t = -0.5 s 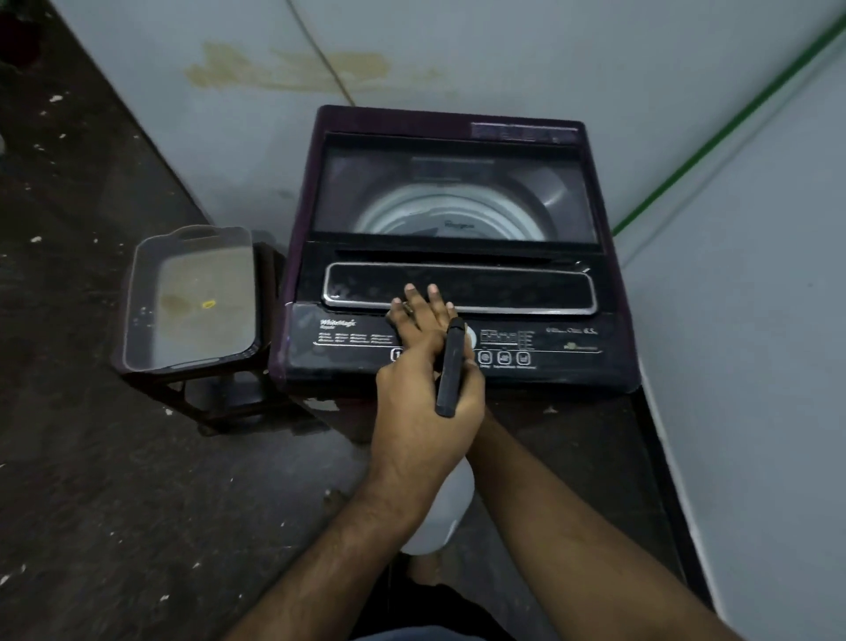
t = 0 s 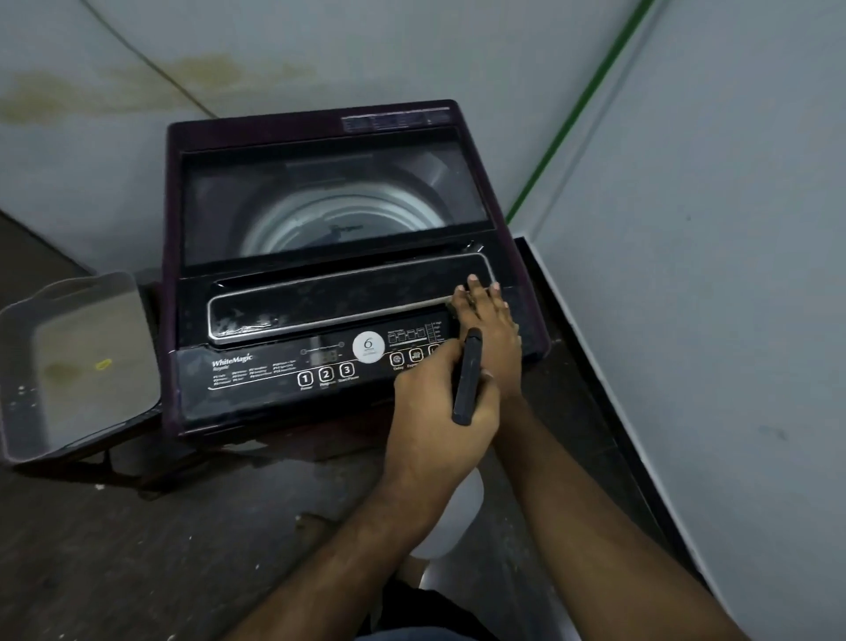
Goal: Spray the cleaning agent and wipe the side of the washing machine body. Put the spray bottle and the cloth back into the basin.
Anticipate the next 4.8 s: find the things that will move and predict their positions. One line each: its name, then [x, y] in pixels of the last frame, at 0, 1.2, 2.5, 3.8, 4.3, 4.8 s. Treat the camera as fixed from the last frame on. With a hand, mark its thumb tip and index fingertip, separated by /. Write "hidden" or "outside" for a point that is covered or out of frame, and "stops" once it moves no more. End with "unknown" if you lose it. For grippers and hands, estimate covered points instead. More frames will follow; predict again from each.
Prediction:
white spray bottle with black trigger: [455, 492] [208, 445] [52, 370] [75, 316] stops
brown checkered cloth: hidden [223, 312] outside [50, 307] [4, 357] outside
left hand: [482, 371]/[481, 377] [147, 311]/[140, 310] outside [29, 313]/[43, 315] [1, 319]/[24, 335] outside/[2, 379]
right hand: [451, 319]/[457, 285] [188, 255]/[197, 252] outside [18, 264]/[40, 264] outside/[60, 305] [6, 343]/[8, 350]

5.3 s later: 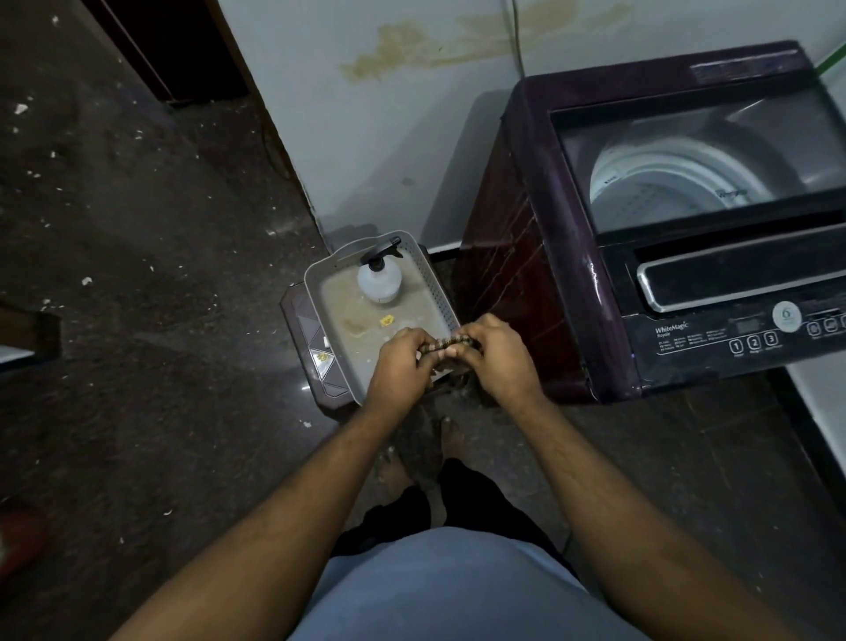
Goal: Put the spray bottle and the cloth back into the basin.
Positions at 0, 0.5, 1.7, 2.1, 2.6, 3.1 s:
brown checkered cloth: [447, 354] [430, 347] [428, 365] [415, 347] [405, 338] [401, 338]
left hand: [443, 351]/[434, 355] [428, 332]/[424, 355] [403, 349]/[382, 353] [404, 377]/[396, 349] [392, 354]/[369, 343] [394, 353]/[369, 342]
right hand: [450, 346]/[455, 335] [435, 342]/[432, 321] [438, 346]/[432, 335] [441, 350]/[426, 330] [422, 327]/[420, 308] [429, 322]/[421, 313]

